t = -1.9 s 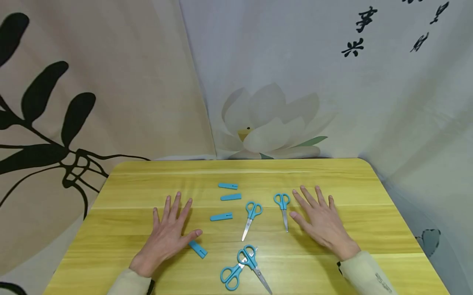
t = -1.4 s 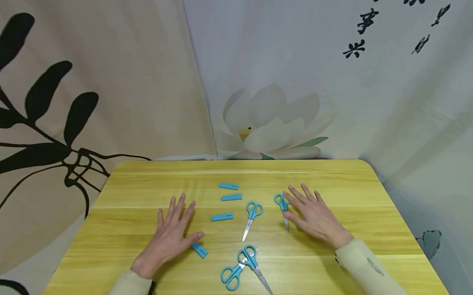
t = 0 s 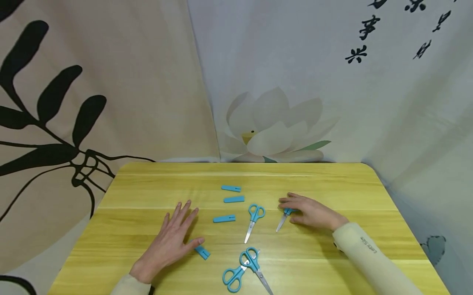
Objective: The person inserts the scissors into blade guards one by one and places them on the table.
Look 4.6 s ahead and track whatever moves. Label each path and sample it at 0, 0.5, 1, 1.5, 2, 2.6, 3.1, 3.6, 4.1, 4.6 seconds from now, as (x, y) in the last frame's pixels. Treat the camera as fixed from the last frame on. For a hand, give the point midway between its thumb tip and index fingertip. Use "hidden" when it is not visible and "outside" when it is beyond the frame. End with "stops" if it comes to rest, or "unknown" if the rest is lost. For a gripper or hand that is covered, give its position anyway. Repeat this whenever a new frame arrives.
blue-handled scissors: (287, 214) (287, 214) (288, 213) (291, 212) (294, 215) (293, 216) (294, 217) (290, 223) (287, 222) (279, 221)
blue blade guard: (201, 251) (201, 251) (201, 251) (201, 251) (201, 251) (200, 249) (200, 249) (204, 244) (217, 229) (226, 224)
left hand: (196, 223) (196, 223) (197, 224) (199, 230) (203, 242) (201, 249) (200, 250) (205, 245) (217, 230) (226, 223)
right hand: (280, 213) (282, 214) (284, 214) (287, 213) (292, 218) (291, 219) (291, 219) (287, 223) (283, 223) (278, 222)

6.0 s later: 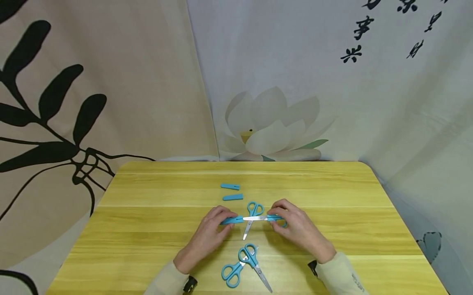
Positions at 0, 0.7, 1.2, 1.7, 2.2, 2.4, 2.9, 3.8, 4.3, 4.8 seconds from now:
blue-handled scissors: (265, 218) (264, 218) (262, 219) (259, 220) (257, 221) stops
blue blade guard: (232, 220) (236, 221) (238, 221) (239, 222) stops
right hand: (265, 219) (262, 220) (261, 221) (259, 221) (257, 221) (256, 222) (255, 222) stops

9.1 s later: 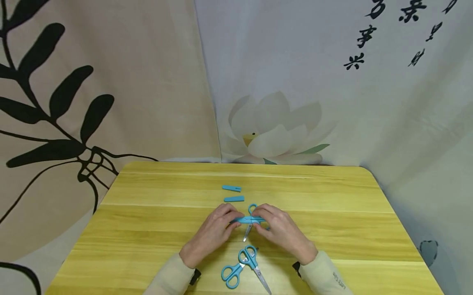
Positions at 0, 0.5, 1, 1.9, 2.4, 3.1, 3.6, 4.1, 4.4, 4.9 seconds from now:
blue-handled scissors: (251, 220) (240, 213) (215, 210) (203, 205) stops
blue blade guard: (242, 220) (229, 214) (203, 210) (193, 205) stops
left hand: (238, 221) (223, 214) (200, 210) (190, 205) (189, 206) (191, 204) (196, 206) (202, 216) (203, 221) unknown
right hand: (248, 220) (252, 212) (260, 216) (266, 219) (264, 220) (261, 223) (251, 223) (244, 224) (246, 225) (249, 226)

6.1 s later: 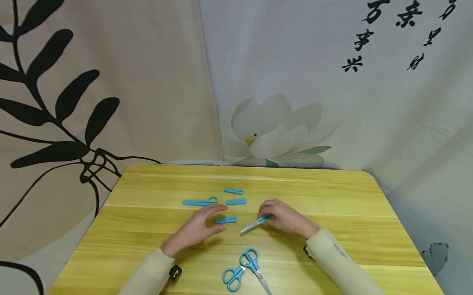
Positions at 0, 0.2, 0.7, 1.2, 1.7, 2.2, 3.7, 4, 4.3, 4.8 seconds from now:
left hand: (222, 217) (225, 216) (228, 215) (228, 218) (228, 221) (228, 219) (231, 220) stops

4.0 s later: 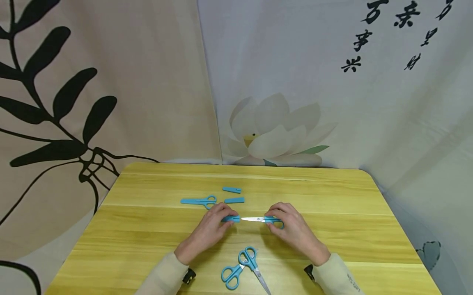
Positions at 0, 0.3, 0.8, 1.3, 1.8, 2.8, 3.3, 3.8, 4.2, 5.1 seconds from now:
blue-handled scissors: (264, 220) (264, 220) (262, 220) (260, 219) (258, 219) (253, 220) stops
blue blade guard: (231, 219) (230, 219) (232, 219) (234, 220) (236, 220) (239, 220) stops
right hand: (262, 221) (261, 221) (259, 221) (257, 220) (255, 220) (250, 220) stops

